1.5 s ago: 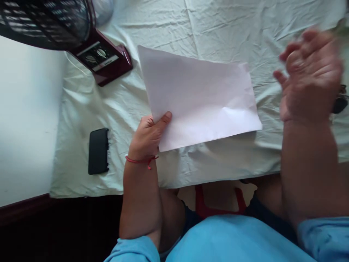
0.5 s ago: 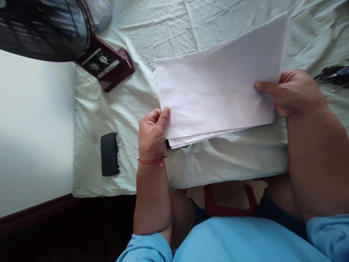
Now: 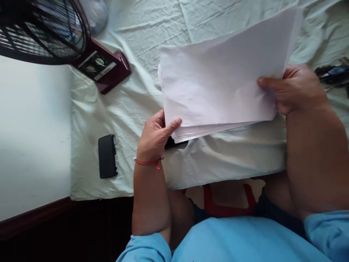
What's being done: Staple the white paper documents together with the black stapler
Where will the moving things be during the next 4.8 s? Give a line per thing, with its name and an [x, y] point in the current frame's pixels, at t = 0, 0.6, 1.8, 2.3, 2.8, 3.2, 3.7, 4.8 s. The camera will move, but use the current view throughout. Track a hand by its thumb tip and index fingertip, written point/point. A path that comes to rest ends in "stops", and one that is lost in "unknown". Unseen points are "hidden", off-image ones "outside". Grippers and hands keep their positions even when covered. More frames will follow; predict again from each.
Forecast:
stack of white paper sheets: [224, 84] [228, 75] [227, 64] [226, 57] [266, 96] [263, 71] [234, 64] [246, 77]
left hand: [184, 116]/[178, 119] [188, 121]/[182, 115] [166, 103]/[163, 113] [189, 117]/[175, 118] [197, 120]/[190, 109] [193, 120]/[184, 117] [187, 112]/[183, 108] [196, 120]/[182, 106]
right hand: [255, 84]/[257, 76] [258, 81]/[262, 70] [268, 72]/[274, 59] unknown

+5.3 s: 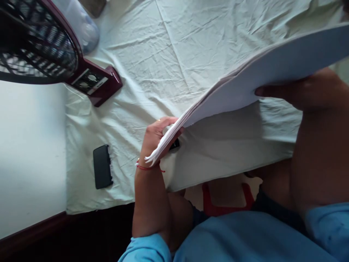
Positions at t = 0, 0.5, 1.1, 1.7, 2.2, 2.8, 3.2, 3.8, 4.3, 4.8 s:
stack of white paper sheets: [237, 87] [221, 77] [220, 97] [216, 94] [221, 87] [219, 90] [219, 84] stops
left hand: [183, 127]/[180, 129] [176, 123]/[175, 127] [169, 123]/[167, 119] [161, 129]/[168, 120] [156, 123]/[161, 120] [163, 114]/[158, 133] [167, 115]/[159, 129] [154, 114]/[157, 127] [153, 114]/[151, 133] [163, 117]/[147, 113]

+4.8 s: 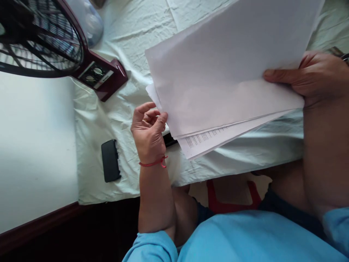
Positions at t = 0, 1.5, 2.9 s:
left hand: [171, 111]/[155, 107] [158, 103]/[166, 116] [182, 118]/[175, 111]
right hand: [262, 77]/[262, 72] [259, 82]/[260, 77] [281, 81]/[289, 56]

